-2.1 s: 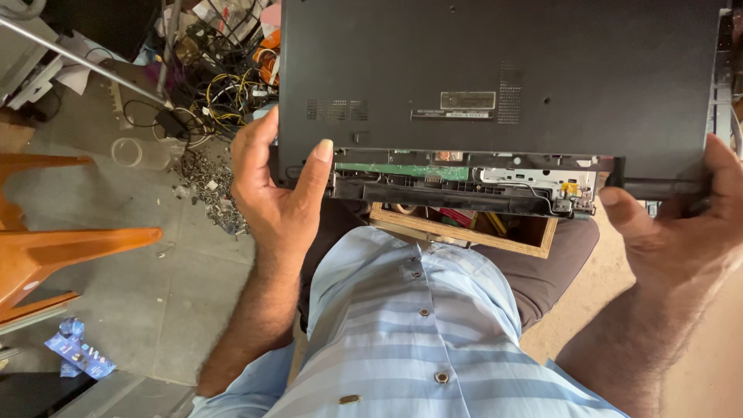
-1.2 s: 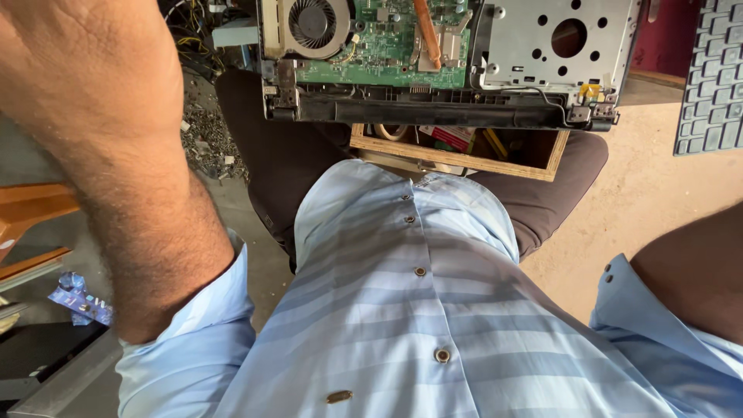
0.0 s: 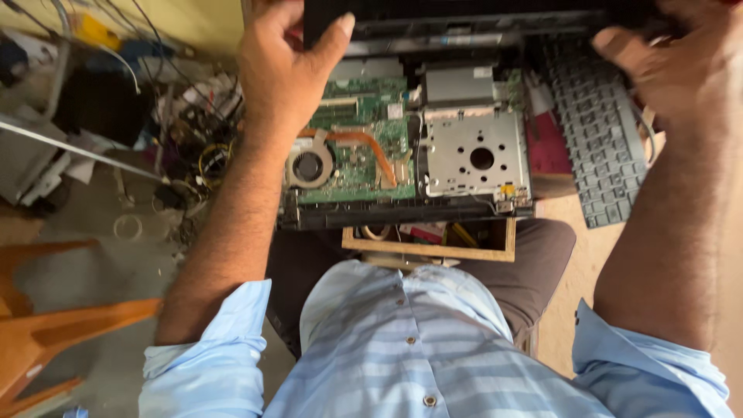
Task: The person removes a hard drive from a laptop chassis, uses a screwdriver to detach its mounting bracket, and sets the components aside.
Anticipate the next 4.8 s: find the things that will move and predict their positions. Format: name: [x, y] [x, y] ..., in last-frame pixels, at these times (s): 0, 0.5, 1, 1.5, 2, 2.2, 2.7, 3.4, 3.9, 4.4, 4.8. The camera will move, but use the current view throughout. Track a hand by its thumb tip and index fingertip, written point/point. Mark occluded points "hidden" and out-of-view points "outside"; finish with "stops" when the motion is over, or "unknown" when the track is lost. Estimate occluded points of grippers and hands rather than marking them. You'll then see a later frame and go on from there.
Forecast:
black laptop bottom cover: [476, 12] outside outside outside stops
open laptop chassis with green motherboard: [406, 142] [406, 142] [406, 142] [406, 142] [406, 142] [398, 128] [384, 137] [388, 132] [399, 125] stops
left hand: [349, 20]/[322, 14] outside [354, 0]/outside [208, 185]/[198, 182] [269, 230]/[262, 215] [271, 221]/[270, 191] [242, 202]/[251, 177] [244, 222]/[245, 193] [300, 320]/[279, 285] [309, 353]/[315, 313] [311, 330]/[328, 301]
right hand: [601, 43]/[647, 12] [559, 13]/outside [562, 18]/outside [459, 60]/[435, 45] [526, 85]/[519, 81] [543, 163]/[542, 156] [516, 209]/[523, 202] [522, 200]/[530, 199] [518, 288]/[521, 299] [481, 323]/[506, 354] [479, 317]/[508, 359]

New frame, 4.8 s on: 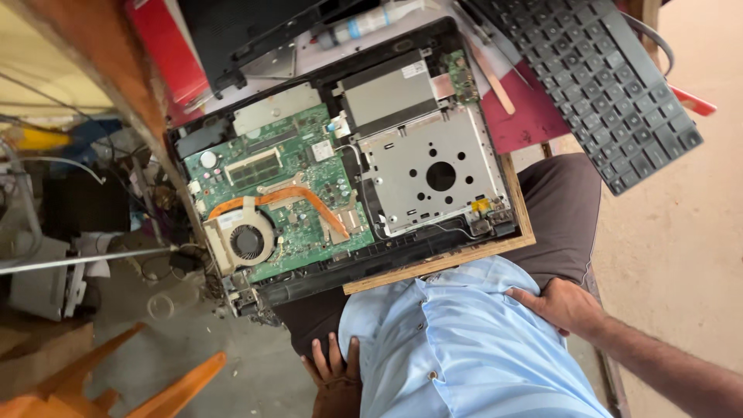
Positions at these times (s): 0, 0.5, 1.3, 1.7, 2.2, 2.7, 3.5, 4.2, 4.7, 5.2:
left hand: [351, 363]/[354, 333] [422, 295]/[411, 283] [439, 226]/[433, 217] [441, 232]/[437, 220] [452, 249]/[452, 233] [461, 259]/[455, 246] [430, 278]/[421, 266] [431, 264]/[420, 251] [414, 240]/[401, 223] [415, 274]/[400, 244]
right hand: [510, 294]/[556, 326] [510, 304]/[551, 335] [529, 295]/[571, 323] [526, 293]/[570, 320] [522, 296]/[559, 317] [524, 305]/[568, 323] [474, 364]/[447, 336] [432, 301]/[424, 285] [440, 298]/[436, 289] [515, 313]/[504, 302]

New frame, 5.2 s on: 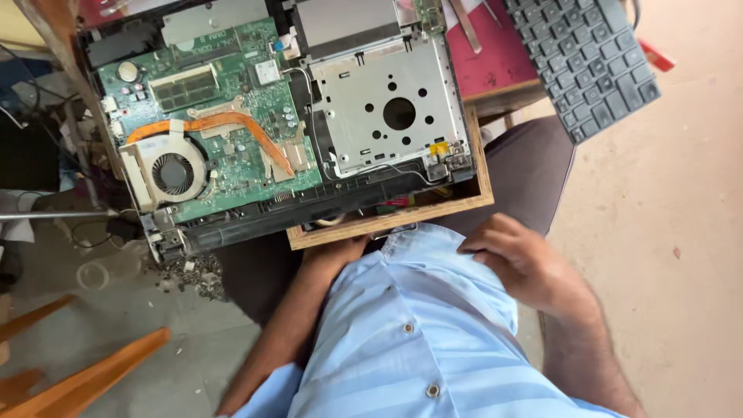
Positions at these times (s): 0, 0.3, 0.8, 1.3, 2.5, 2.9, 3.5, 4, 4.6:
open laptop chassis with green motherboard: [279, 104] [279, 104] [279, 104] [279, 104] [279, 104] [279, 104] [279, 104] [281, 53] [292, 80]
left hand: [377, 229]/[364, 198] [347, 266]/[327, 239] [277, 242]/[263, 221] [276, 216]/[269, 205] [262, 214]/[253, 199] [261, 208]/[255, 194] [169, 210]/[170, 204] [145, 176]/[170, 172] [158, 168]/[169, 170]
right hand: [471, 259]/[461, 247] [462, 205]/[444, 194] [471, 157]/[464, 140] [420, 181]/[392, 166] outside outside outside outside outside

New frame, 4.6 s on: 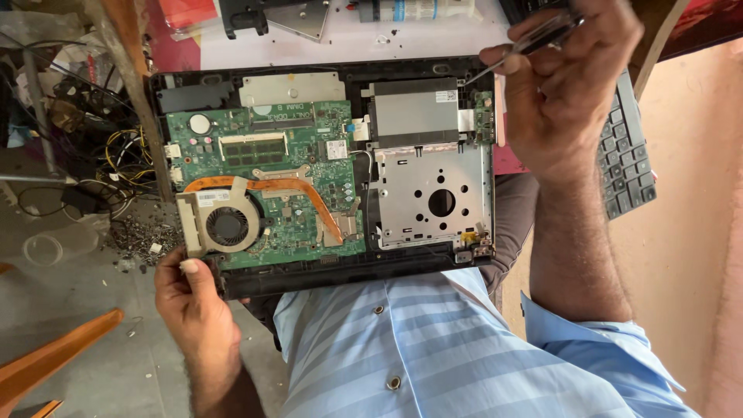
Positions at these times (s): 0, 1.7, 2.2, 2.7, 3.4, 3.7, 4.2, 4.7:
screwdriver with black and clear handle: [522, 46] hidden hidden [491, 62] [493, 56] [500, 52] [497, 52] [500, 59]
left hand: [190, 261]/[194, 248] [405, 142]/[401, 106] [445, 73]/[446, 68] [454, 81]/[447, 73] [458, 71]/[451, 64] [461, 72]/[453, 63] [456, 76]/[452, 64] [456, 79]/[448, 64]

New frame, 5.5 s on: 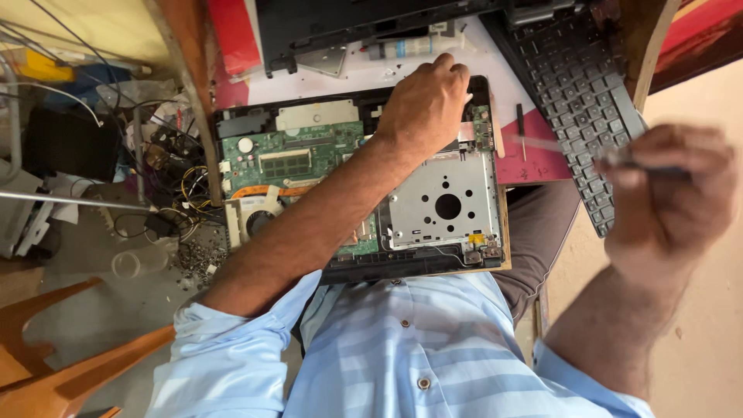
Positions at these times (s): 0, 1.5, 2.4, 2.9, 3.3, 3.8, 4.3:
screwdriver with black and clear handle: [609, 158] [558, 245] [558, 244] [562, 243] [572, 243] [582, 229] [578, 225]
left hand: [450, 95]/[448, 88] [447, 102]/[446, 95] [447, 94]/[440, 91] [448, 98]/[438, 109] [467, 101]/[461, 104] [427, 187]/[439, 110] [433, 177]/[449, 108]
right hand: [629, 163]/[644, 163] [563, 259]/[573, 255] [560, 254]/[570, 253] [564, 252]/[575, 250] [573, 255]/[596, 243] [600, 237]/[631, 225] [597, 230]/[630, 222]

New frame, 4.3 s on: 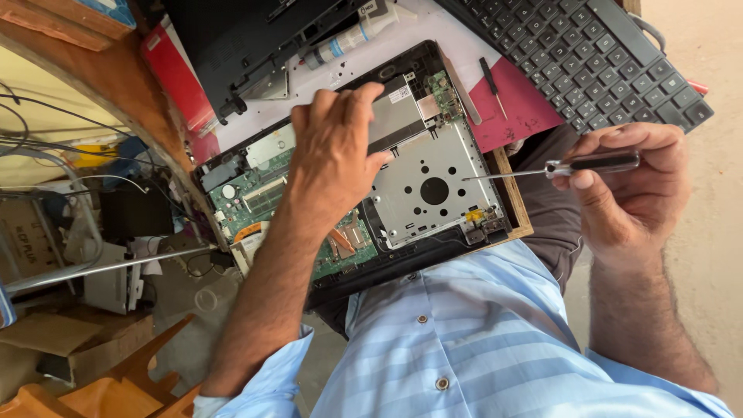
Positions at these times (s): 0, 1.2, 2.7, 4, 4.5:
screwdriver with black and clear handle: [555, 170] [318, 146] [261, 177] [279, 163] [283, 162]
left hand: [393, 159]/[376, 85] [244, 286]/[204, 287] [271, 237]/[249, 224] [309, 150]/[304, 154] [304, 148]/[302, 158]
right hand: [577, 170]/[616, 150] [324, 142]/[313, 128] [262, 180]/[241, 169] [289, 165]/[254, 150] [291, 161]/[255, 146]

